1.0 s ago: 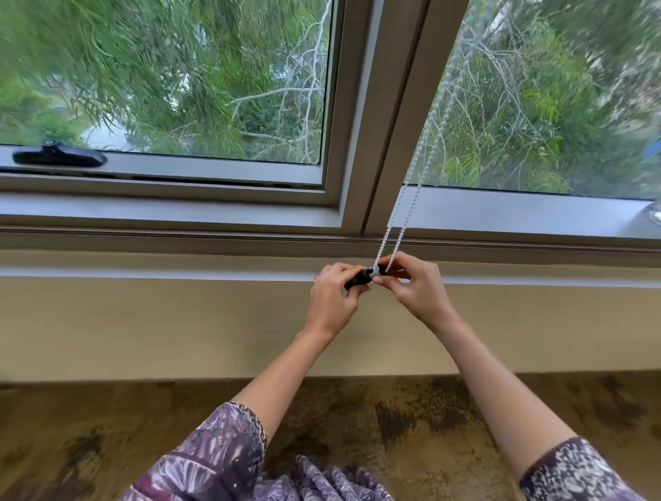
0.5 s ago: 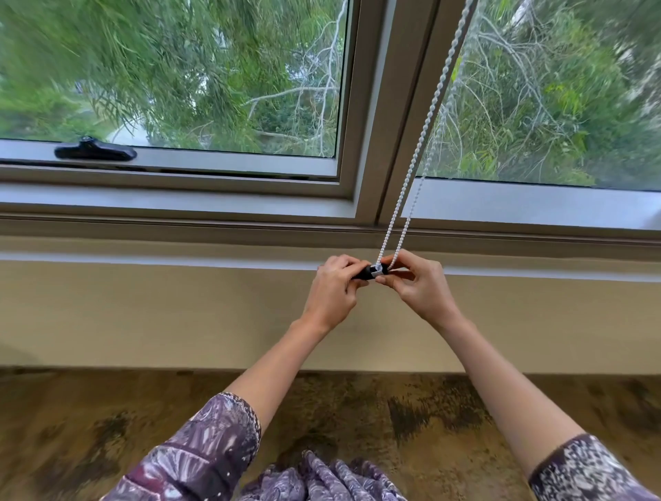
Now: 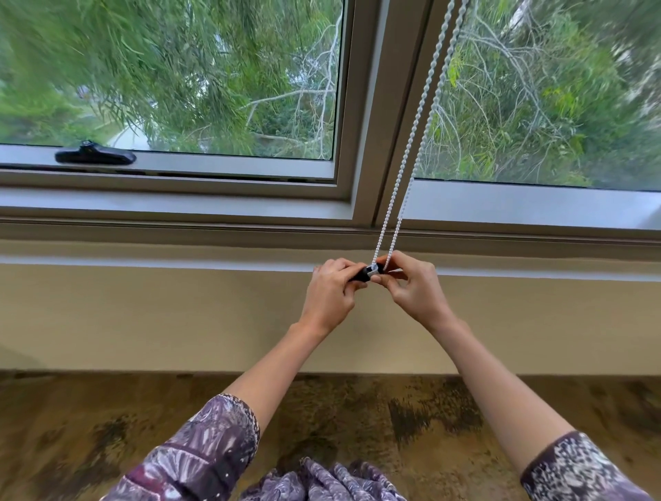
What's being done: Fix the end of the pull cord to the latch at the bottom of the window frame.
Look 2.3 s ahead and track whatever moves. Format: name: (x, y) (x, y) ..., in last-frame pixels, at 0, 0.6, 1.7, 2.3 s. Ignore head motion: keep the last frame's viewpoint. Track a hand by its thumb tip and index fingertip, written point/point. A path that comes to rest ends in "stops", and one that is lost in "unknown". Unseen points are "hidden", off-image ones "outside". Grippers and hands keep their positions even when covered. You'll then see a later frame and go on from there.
white beaded pull cord: (415, 150) (418, 141) (388, 116) (413, 122)
black cord end piece: (369, 272) (376, 268) (363, 271) (355, 298)
left hand: (359, 280)/(365, 265) (368, 280)/(371, 265) (360, 287)/(365, 273) (348, 320)/(346, 300)
right hand: (373, 277)/(376, 267) (381, 270)/(380, 263) (358, 278)/(360, 269) (346, 313)/(355, 300)

